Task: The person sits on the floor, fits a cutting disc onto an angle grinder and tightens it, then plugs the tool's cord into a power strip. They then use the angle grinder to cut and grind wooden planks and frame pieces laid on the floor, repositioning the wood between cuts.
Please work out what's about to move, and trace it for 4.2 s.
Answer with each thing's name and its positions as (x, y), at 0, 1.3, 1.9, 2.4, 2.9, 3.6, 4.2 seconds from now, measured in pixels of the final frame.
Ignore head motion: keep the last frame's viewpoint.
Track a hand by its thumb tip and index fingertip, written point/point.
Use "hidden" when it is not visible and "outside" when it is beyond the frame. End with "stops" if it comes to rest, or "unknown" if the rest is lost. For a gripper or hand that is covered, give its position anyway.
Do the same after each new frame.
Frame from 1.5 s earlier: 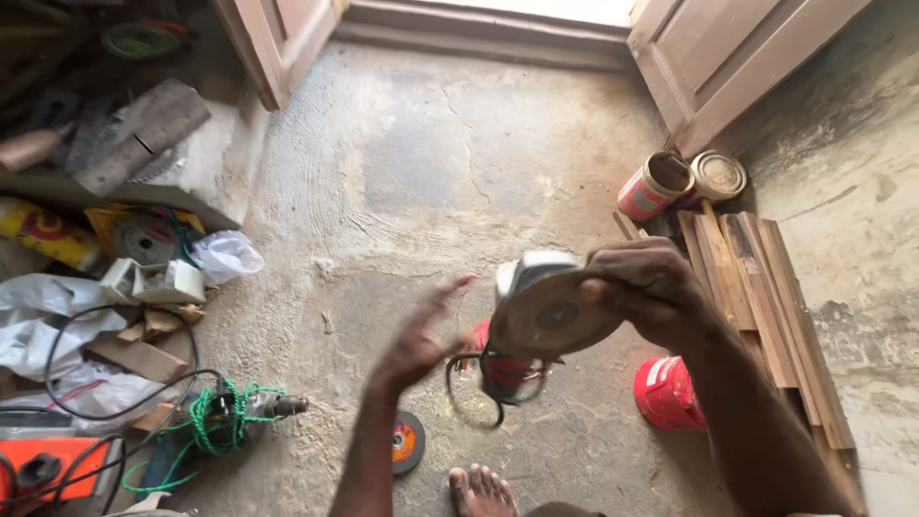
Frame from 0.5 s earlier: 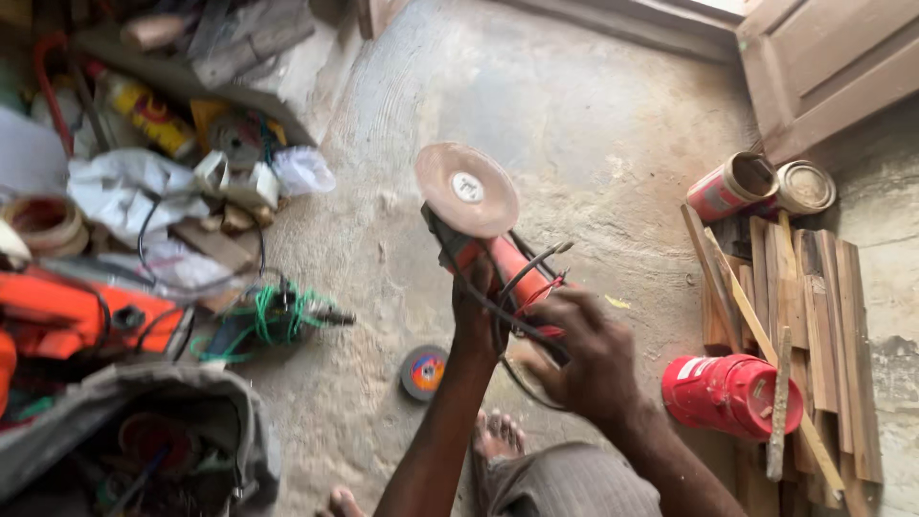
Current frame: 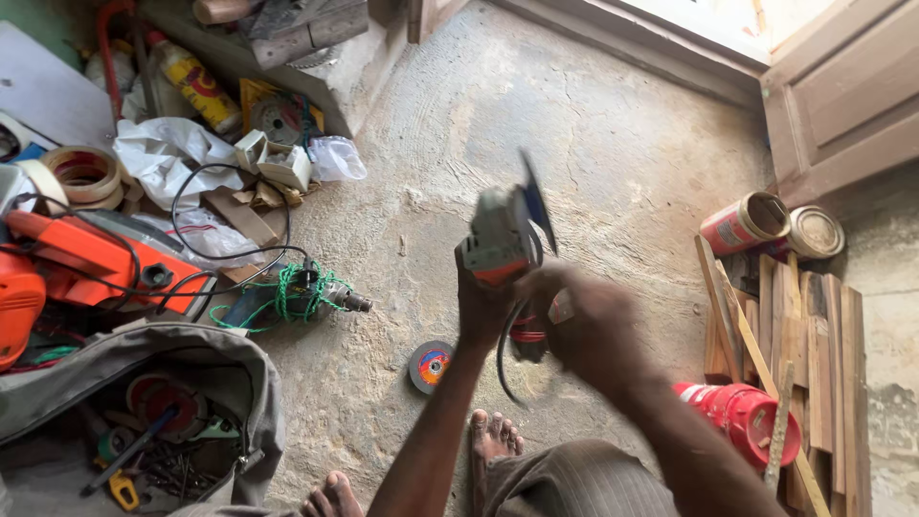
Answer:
orange angle grinder: (505, 266) (460, 293) (517, 350) (515, 354) (520, 413) (534, 414) (545, 424)
brown sanding disc: (537, 201) (524, 217) (583, 272) (512, 253) (525, 342) (517, 353) (538, 351)
black power cord with red wire end: (510, 352) (668, 350) (632, 302) (644, 309) (620, 296) stops
left hand: (537, 273)/(493, 239) (498, 274)/(451, 247) (521, 313)/(539, 308) (480, 310)/(518, 322) (534, 358)/(514, 318) (534, 371)/(508, 339) (552, 375)/(515, 348)
right hand: (531, 291)/(531, 286) (865, 263)/(885, 226) (640, 243)/(617, 232) (597, 336)/(599, 321) (496, 426)/(507, 387) (517, 442)/(537, 406) (577, 383)/(577, 395)

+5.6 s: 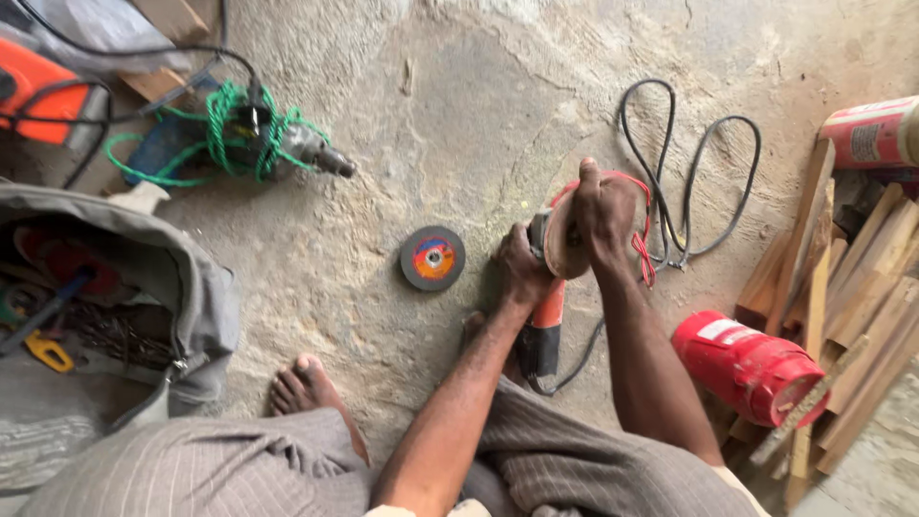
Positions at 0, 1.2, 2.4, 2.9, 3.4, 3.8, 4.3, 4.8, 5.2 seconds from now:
brown sanding disc: (569, 233) (563, 234) (565, 235) (564, 232) (565, 231) (560, 232) (559, 229) (563, 213) (478, 89)
left hand: (575, 252)/(535, 231) (563, 259)/(534, 233) (563, 255)/(532, 230) (564, 249)/(537, 222) (565, 249)/(535, 225) (560, 261)/(536, 231) (531, 218)/(535, 214) (553, 200)/(550, 190) (477, 79)/(459, 73)
right hand: (583, 153)/(589, 194) (567, 170)/(580, 178) (572, 221)/(571, 188) (567, 225)/(584, 213) (568, 248)/(573, 222) (568, 252)/(565, 221) (563, 235)/(592, 204) (593, 199)/(592, 198) (598, 151)/(591, 149)

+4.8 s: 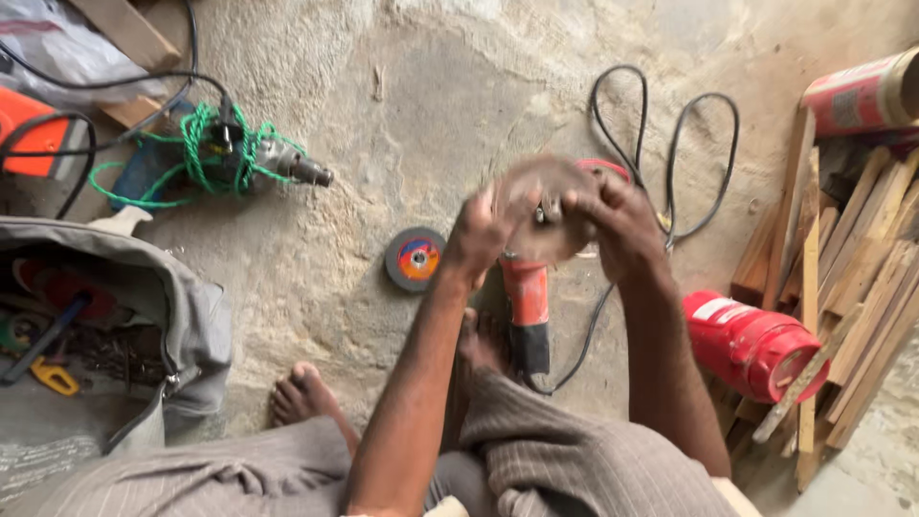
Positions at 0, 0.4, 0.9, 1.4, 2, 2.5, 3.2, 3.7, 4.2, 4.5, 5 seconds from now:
brown sanding disc: (544, 210) (450, 89) (299, 23) (308, 13) stops
black cutting disc with orange label: (418, 258) (418, 258) (418, 258) (414, 256) (425, 317) (446, 305) stops
metal flange washer: hidden hidden hidden hidden (408, 257) (523, 238) (514, 234) (509, 231) (510, 238) (506, 234) (509, 226)
left hand: (530, 198)/(528, 188) (447, 84)/(431, 80) (288, 7)/outside (408, 246)/(392, 229) (411, 266)/(402, 248) (514, 244)/(516, 236) (511, 231)/(506, 231) (505, 226)/(502, 230) (512, 225)/(508, 228) (516, 228)/(510, 227) (478, 222)/(467, 208)
right hand: (570, 194)/(571, 192) (573, 146)/(568, 144) (530, 260)/(526, 254) (412, 265)/(432, 232) (436, 307)/(439, 284) (528, 251)/(526, 240) (521, 250)/(520, 243) (511, 238)/(514, 221) (526, 253)/(527, 224) (526, 255)/(525, 230) (532, 257)/(530, 230)

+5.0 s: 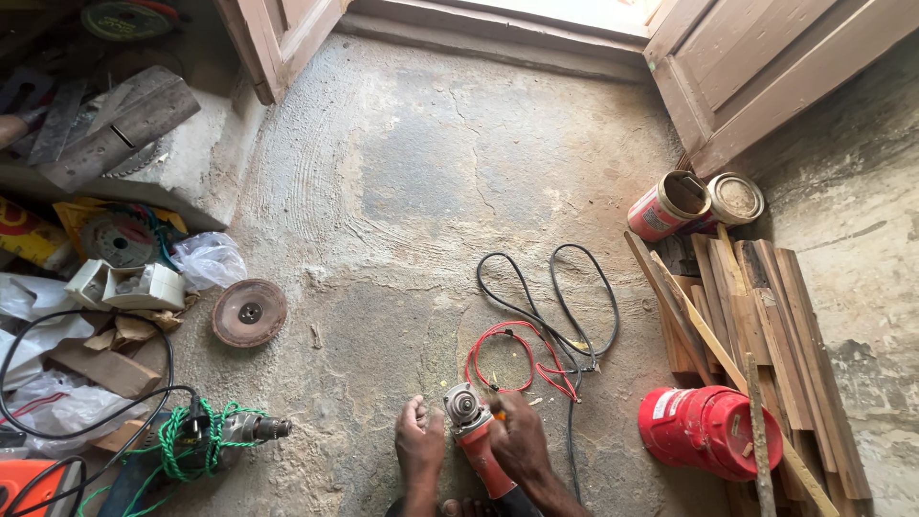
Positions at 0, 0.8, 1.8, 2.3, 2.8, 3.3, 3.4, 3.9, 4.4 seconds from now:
orange angle grinder: (484, 454) (495, 461) (485, 446) (499, 466) stops
black cutting disc with orange label: (396, 508) (396, 508) (379, 511) (461, 403) stops
small metal lock nut: hidden hidden hidden hidden hidden (536, 383) (509, 389) (487, 396) (481, 396)
left hand: (441, 411)/(430, 402) (495, 416)/(473, 401) (502, 412)/(475, 396) (507, 416)/(474, 396) stops
right hand: (496, 423)/(483, 400) (497, 415)/(485, 385) (409, 492)/(409, 476) (493, 391)/(497, 369) (489, 389)/(495, 368) (523, 368)/(522, 354) (517, 383)/(513, 370) (491, 387)/(482, 378) (485, 395)/(476, 387)

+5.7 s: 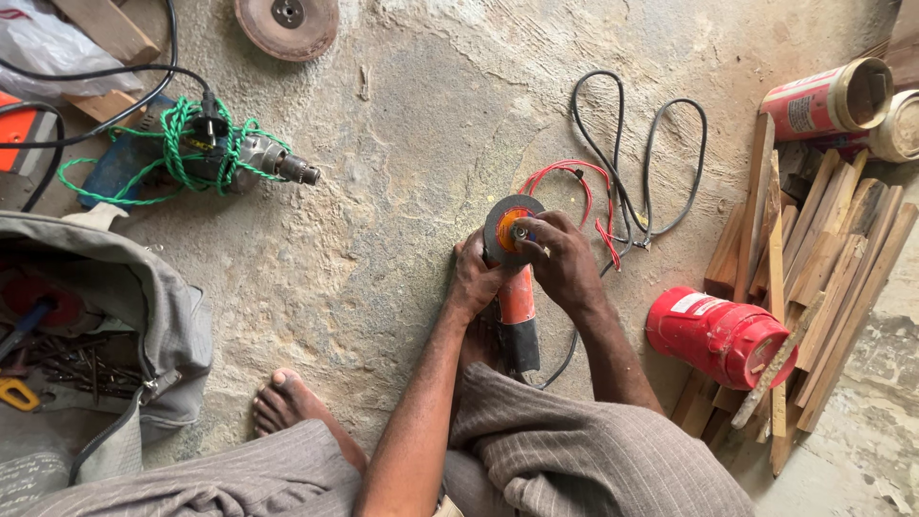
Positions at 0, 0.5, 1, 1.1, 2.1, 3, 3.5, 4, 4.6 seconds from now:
orange angle grinder: (517, 300) (517, 301) (521, 292) (522, 291) (518, 225) (497, 226) (531, 298) (522, 294) (521, 291)
black cutting disc with orange label: (514, 230) (518, 230) (529, 218) (532, 213) (520, 199) (511, 210) (544, 230) (528, 224) (527, 223)
metal wrench: hidden hidden hidden hidden hidden (74, 360) (330, 276) (563, 200) (526, 212)
small metal lock nut: (520, 231) (519, 230) hidden hidden (522, 202) (512, 210) (549, 230) (531, 225) (529, 223)
left hand: (530, 264)/(508, 235) (528, 266)/(502, 230) (538, 249)/(511, 224) (542, 246)/(511, 223) (520, 218)/(489, 175) (447, 225)/(412, 183) (545, 258)/(512, 214) (533, 257)/(513, 221) (531, 255)/(512, 221)
right hand: (514, 243)/(520, 220) (541, 252)/(535, 233) (537, 232)/(522, 219) (540, 223)/(533, 214) (191, 302)/(180, 300) (105, 376)/(123, 357) (487, 167)/(476, 176) (581, 199)/(554, 196) (528, 192)/(514, 210)

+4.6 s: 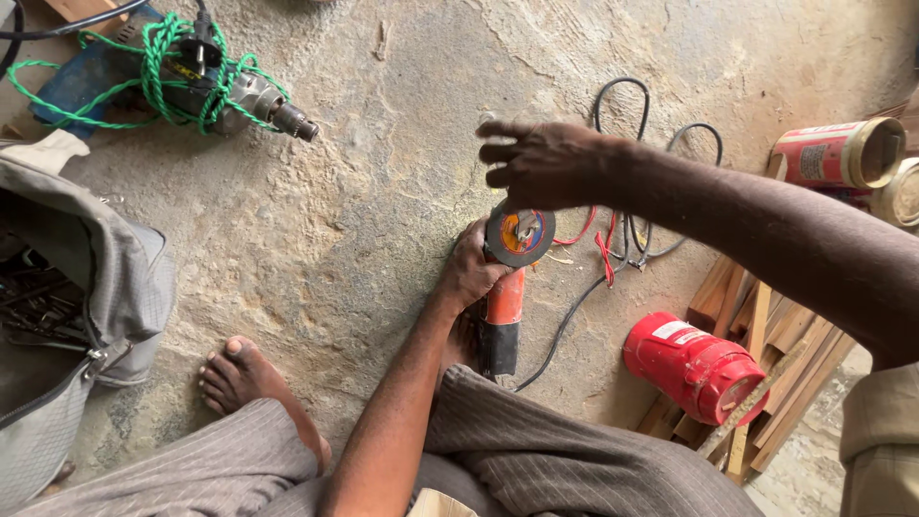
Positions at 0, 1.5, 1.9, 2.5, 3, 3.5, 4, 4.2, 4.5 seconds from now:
orange angle grinder: (503, 299) (511, 308) (512, 307) (518, 307) (516, 297) (504, 312) (454, 289) (437, 268) (444, 252)
black cutting disc with orange label: (520, 230) (540, 239) (540, 238) (549, 239) (545, 242) (514, 243) (407, 191) (370, 177) (376, 169)
black power cord with red wire end: (632, 158) (632, 158) (632, 158) (632, 158) (632, 158) (632, 158) (599, 223) (579, 211) (483, 178)
metal wrench: (523, 218) (559, 262) (563, 257) (561, 261) (549, 274) (662, 293) (609, 237) (583, 220) (539, 157)
small metal lock nut: (523, 230) (547, 242) (548, 241) (555, 240) (553, 244) (518, 245) (402, 190) hidden hidden
left hand: (519, 263)/(505, 225) (544, 277)/(499, 229) (543, 274)/(499, 228) (545, 271)/(501, 226) (544, 272)/(502, 228) (515, 279)/(490, 232) (426, 229)/(459, 218) (396, 206)/(457, 188) (409, 193)/(464, 182)
right hand: (528, 198)/(511, 214) (563, 270)/(557, 288) (573, 263)/(569, 287) (572, 271)/(554, 308) (569, 280)/(544, 315) (631, 288)/(633, 281) (591, 245)/(606, 244) (567, 228)/(558, 225) (536, 193)/(526, 185)

